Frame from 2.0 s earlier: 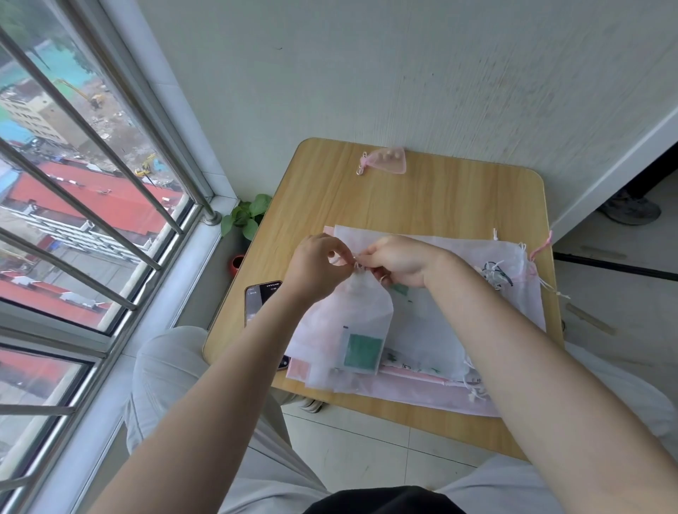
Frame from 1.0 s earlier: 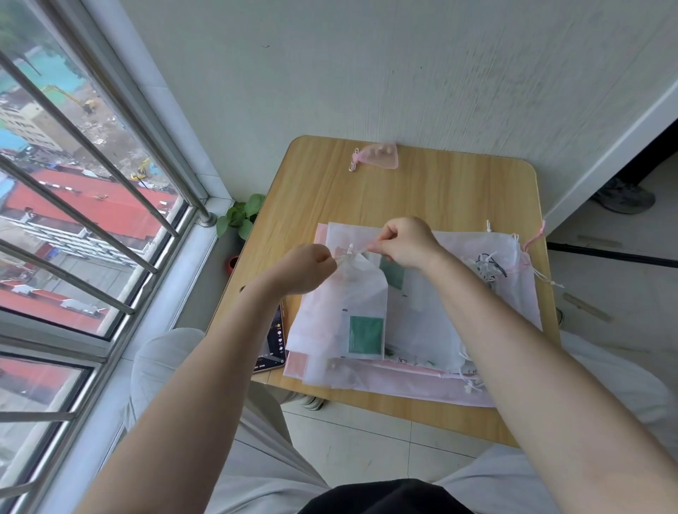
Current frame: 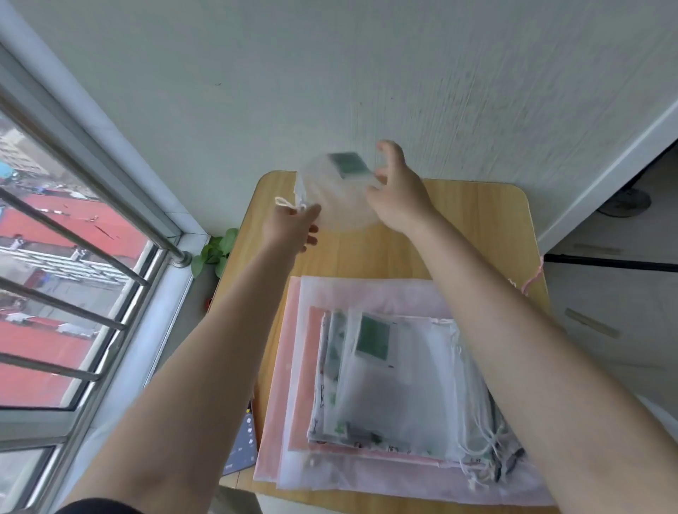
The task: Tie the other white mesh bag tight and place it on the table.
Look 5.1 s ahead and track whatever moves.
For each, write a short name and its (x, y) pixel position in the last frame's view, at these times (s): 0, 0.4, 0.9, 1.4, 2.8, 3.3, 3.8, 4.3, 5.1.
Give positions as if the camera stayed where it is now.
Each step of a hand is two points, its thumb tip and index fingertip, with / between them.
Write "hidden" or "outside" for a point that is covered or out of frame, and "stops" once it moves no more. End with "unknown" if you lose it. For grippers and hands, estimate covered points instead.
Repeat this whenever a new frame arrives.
white mesh bag with green packet: (339, 191) (345, 213) stops
white mesh bag with green packet: (397, 376) (397, 376) (394, 384) (332, 387) (329, 394) (325, 420) (329, 430) (333, 420) (335, 425)
left hand: (317, 205)/(308, 216) (373, 303)/(365, 293) (374, 318)/(373, 321) (315, 333)/(310, 313) (242, 316)/(237, 324) (252, 303)/(263, 322) (295, 318)/(278, 356) (278, 311)/(282, 324) (312, 310)/(326, 317)
right hand: (373, 185)/(377, 149) (375, 297)/(391, 298) (389, 349)/(396, 331) (314, 304)/(303, 289) (382, 274)/(398, 296) (378, 286)/(389, 293) (339, 323)/(364, 343) (357, 305)/(383, 317) (330, 317)/(353, 327)

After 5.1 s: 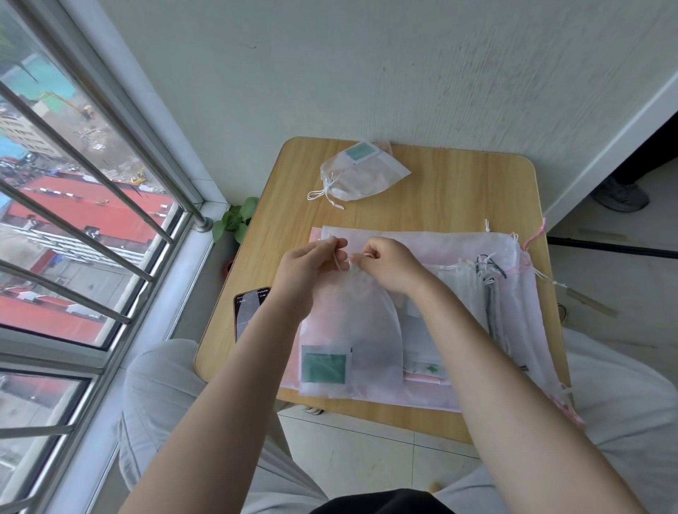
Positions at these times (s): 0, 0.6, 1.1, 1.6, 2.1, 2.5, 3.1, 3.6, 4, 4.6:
white mesh bag with green packet: (353, 334) (354, 346) (365, 336) (366, 330) (366, 331) (364, 330) (363, 334) (371, 328) (369, 337) (368, 330)
left hand: (336, 243)/(347, 250) (357, 252)/(368, 272) (348, 250)/(355, 265) (351, 268)/(353, 257) (341, 261)/(344, 253) (343, 259)/(343, 254) (337, 249)/(347, 257) (322, 256)/(332, 266) (317, 259)/(311, 232) (340, 253)/(334, 270)
right hand: (349, 254)/(369, 263) (327, 205)/(323, 187) (354, 247)/(363, 259) (356, 256)/(356, 263) (344, 261)/(342, 254) (345, 266)/(344, 265) (381, 226)/(374, 229) (375, 242)/(367, 251) (360, 275)/(370, 277) (354, 259)/(370, 266)

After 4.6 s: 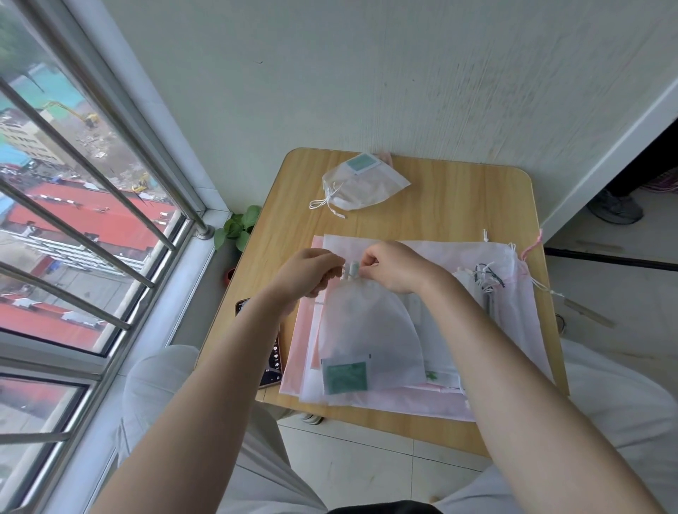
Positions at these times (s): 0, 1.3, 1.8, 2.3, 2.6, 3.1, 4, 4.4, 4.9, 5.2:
white mesh bag with green packet: (369, 337) (368, 341) (371, 341) (374, 343) (368, 351) (369, 345) (369, 337) (344, 343) (344, 335) (343, 326)
left hand: (341, 260)/(336, 277) (346, 258)/(362, 274) (343, 263)/(346, 276) (356, 269)/(350, 269) (360, 269)/(345, 271) (353, 275)/(351, 277) (356, 266)/(349, 260) (362, 270)/(356, 266) (350, 259)/(350, 273) (339, 257)/(329, 277)
right hand: (356, 266)/(371, 274) (378, 237)/(368, 218) (351, 272)/(351, 265) (352, 279)/(360, 266) (356, 286)/(362, 268) (356, 274)/(362, 264) (358, 264)/(358, 275) (360, 264)/(360, 274) (360, 264)/(362, 266) (376, 261)/(381, 264)

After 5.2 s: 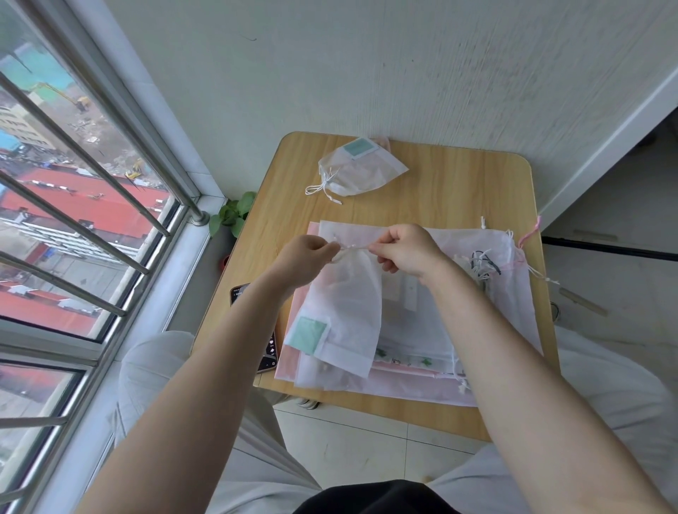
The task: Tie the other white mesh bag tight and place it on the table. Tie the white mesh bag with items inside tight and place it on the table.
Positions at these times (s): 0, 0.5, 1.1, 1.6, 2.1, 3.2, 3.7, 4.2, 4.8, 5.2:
white mesh bag with green packet: (339, 313) (337, 319) (355, 158) (371, 155) stops
white mesh bag with carded items: (413, 313) (413, 313) (413, 313) (413, 313) (400, 303) (345, 314) (345, 307) (351, 320) (348, 322) (342, 326)
left hand: (335, 243)/(325, 264) (361, 268)/(358, 246) (338, 158)/(333, 176) (376, 264)/(372, 251) (356, 263)/(357, 264) (313, 244)/(317, 256) (279, 238)/(288, 239) (261, 230)/(273, 244) (311, 253)/(294, 271) (288, 212)/(280, 203)
right hand: (372, 247)/(378, 250) (367, 238)/(369, 240) (382, 138)/(381, 116) (396, 258)/(397, 257) (397, 239)/(385, 245) (351, 251)/(353, 255) (371, 220)/(390, 237) (386, 217)/(404, 226) (350, 246)/(370, 258) (356, 262)/(360, 265)

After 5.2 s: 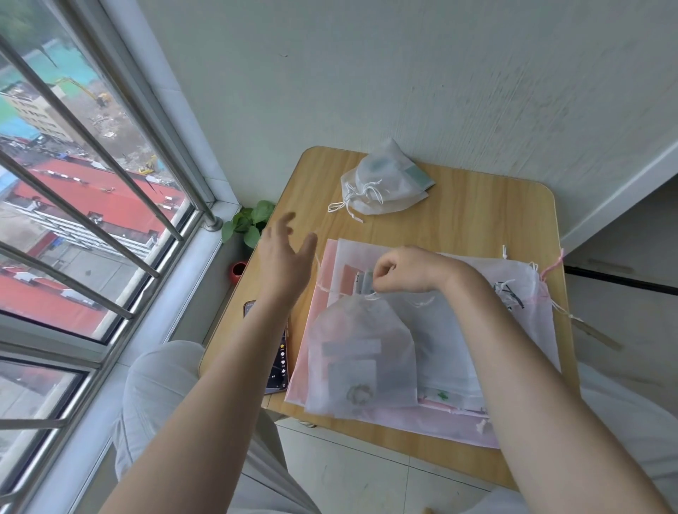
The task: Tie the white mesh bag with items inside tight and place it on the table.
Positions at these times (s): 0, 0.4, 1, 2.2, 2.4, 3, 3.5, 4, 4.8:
white mesh bag with carded items: (361, 355) (366, 357) (376, 351) (380, 357) (390, 356) (385, 352) (383, 353) (337, 353) (357, 355)
left hand: (310, 231)/(302, 221) (356, 279)/(328, 314) (351, 276)/(350, 280) (381, 279)/(396, 290) (385, 281)/(395, 291) (357, 269)/(363, 281) (357, 276)/(365, 289) (368, 267)/(367, 284) (357, 284)/(362, 278)
right hand: (376, 287)/(380, 290) (377, 286)/(378, 287) (372, 263)/(397, 306) (391, 222)/(393, 224) (383, 226)/(383, 226) (359, 278)/(363, 270) (363, 282)/(372, 287) (375, 272)/(382, 284) (360, 273)/(362, 287)

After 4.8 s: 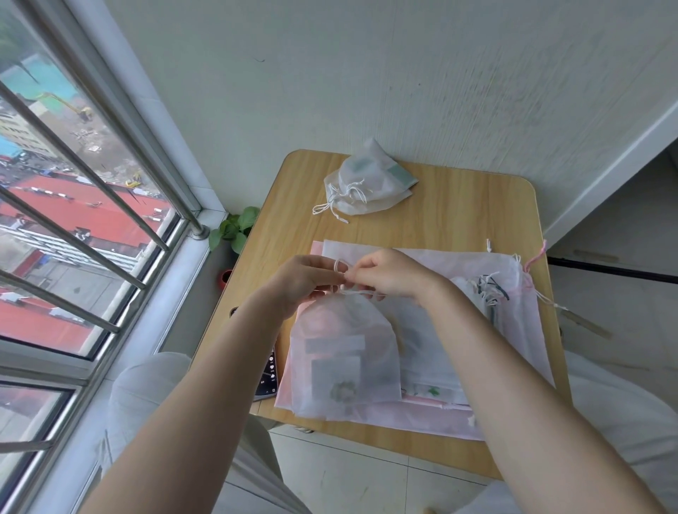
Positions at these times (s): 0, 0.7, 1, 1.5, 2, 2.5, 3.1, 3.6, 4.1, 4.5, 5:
white mesh bag with carded items: (345, 355) (346, 352) (346, 353) (348, 351) (345, 347) (344, 359) (366, 352) (362, 351) (353, 360) (356, 352) (357, 356)
left hand: (343, 284)/(348, 278) (341, 276)/(340, 274) (344, 265)/(344, 274) (337, 266)/(339, 275) (313, 276)/(317, 285) (296, 281)/(292, 277) (345, 270)/(332, 289) (351, 272)/(355, 279) (356, 279)/(363, 291) (338, 274)/(343, 288) (346, 279)/(344, 276)
right hand: (345, 273)/(348, 287) (340, 283)/(342, 281) (340, 283)/(343, 282) (383, 254)/(377, 261) (397, 253)/(403, 251) (347, 302)/(362, 301) (358, 286)/(368, 289) (368, 284)/(375, 296) (344, 234)/(341, 243) (344, 280)/(345, 276) (352, 289)/(360, 274)

